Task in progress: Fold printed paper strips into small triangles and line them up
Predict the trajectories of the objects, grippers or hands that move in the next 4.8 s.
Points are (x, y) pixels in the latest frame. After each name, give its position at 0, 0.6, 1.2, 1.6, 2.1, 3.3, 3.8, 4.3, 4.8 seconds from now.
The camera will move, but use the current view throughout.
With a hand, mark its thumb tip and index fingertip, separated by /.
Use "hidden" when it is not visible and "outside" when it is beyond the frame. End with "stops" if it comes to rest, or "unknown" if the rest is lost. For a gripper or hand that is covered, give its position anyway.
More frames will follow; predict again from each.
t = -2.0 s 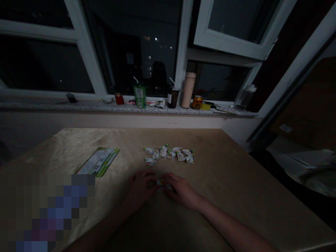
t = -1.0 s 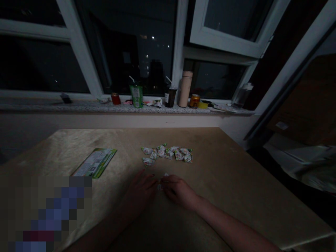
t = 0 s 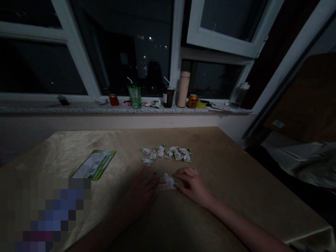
left hand: (157, 191)/(161, 188) (155, 191)/(159, 184) (155, 190)/(160, 189) (164, 190)/(164, 184) (164, 181)/(164, 182) (173, 219)/(172, 190) (174, 221)/(171, 189) (173, 215)/(171, 185) (174, 215)/(167, 189)
right hand: (175, 186)/(171, 177) (177, 193)/(174, 185) (176, 190)/(174, 185) (176, 186)/(174, 186) (172, 189)/(174, 188) (167, 184)/(168, 183) stops

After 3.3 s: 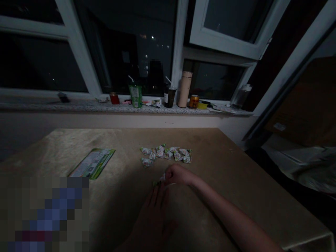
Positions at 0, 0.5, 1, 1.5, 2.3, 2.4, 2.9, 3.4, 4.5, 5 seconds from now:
left hand: (172, 221)/(171, 191) (172, 223)/(170, 190) (171, 217)/(170, 187) (172, 216)/(166, 190) (169, 217)/(164, 187) (170, 217)/(164, 187) (170, 218)/(167, 186) (170, 217)/(169, 186) (171, 220)/(173, 184) (172, 220)/(172, 184)
right hand: (166, 185)/(167, 184) (165, 185)/(167, 185) (167, 184)/(167, 184) (166, 185)/(167, 183) (165, 186)/(166, 183) (165, 186)/(167, 183) (177, 200)/(170, 187) (175, 202)/(171, 186) stops

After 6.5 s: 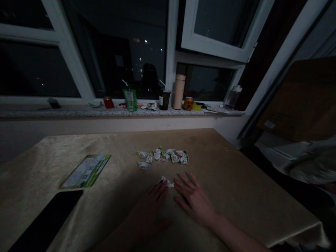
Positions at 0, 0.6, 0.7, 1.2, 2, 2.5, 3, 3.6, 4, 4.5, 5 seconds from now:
small printed paper wrapper: (166, 182) (166, 182) (166, 182) (165, 183) (165, 184) (169, 187) stops
left hand: (168, 223)/(171, 188) (167, 222)/(173, 194) (165, 213)/(172, 189) (162, 188)/(164, 176) (159, 188)/(164, 180) (158, 192)/(168, 191) (165, 198)/(172, 193) (162, 195)/(170, 192) (162, 195)/(170, 192) (169, 211)/(174, 192) (169, 212)/(174, 193)
right hand: (176, 200)/(171, 186) (176, 199)/(172, 187) (177, 199)/(171, 187) (177, 199)/(172, 186) (178, 197)/(171, 187) (177, 192)/(175, 189) (177, 191)/(173, 190) (176, 194)/(171, 192) (175, 193)/(172, 194) (175, 193)/(173, 195) (177, 194)/(171, 191)

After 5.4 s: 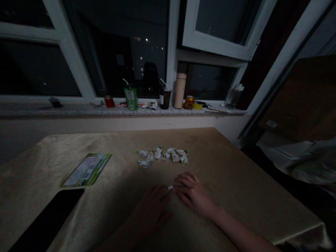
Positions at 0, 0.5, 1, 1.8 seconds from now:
small printed paper wrapper: (170, 188) (169, 189) (163, 188) (162, 188)
left hand: (168, 212)/(175, 192) (159, 202)/(172, 193) (155, 200)/(170, 192) (157, 204)/(172, 196)
right hand: (178, 194)/(172, 191) (178, 195)/(173, 190) (175, 196)/(173, 192) (173, 186)/(174, 189)

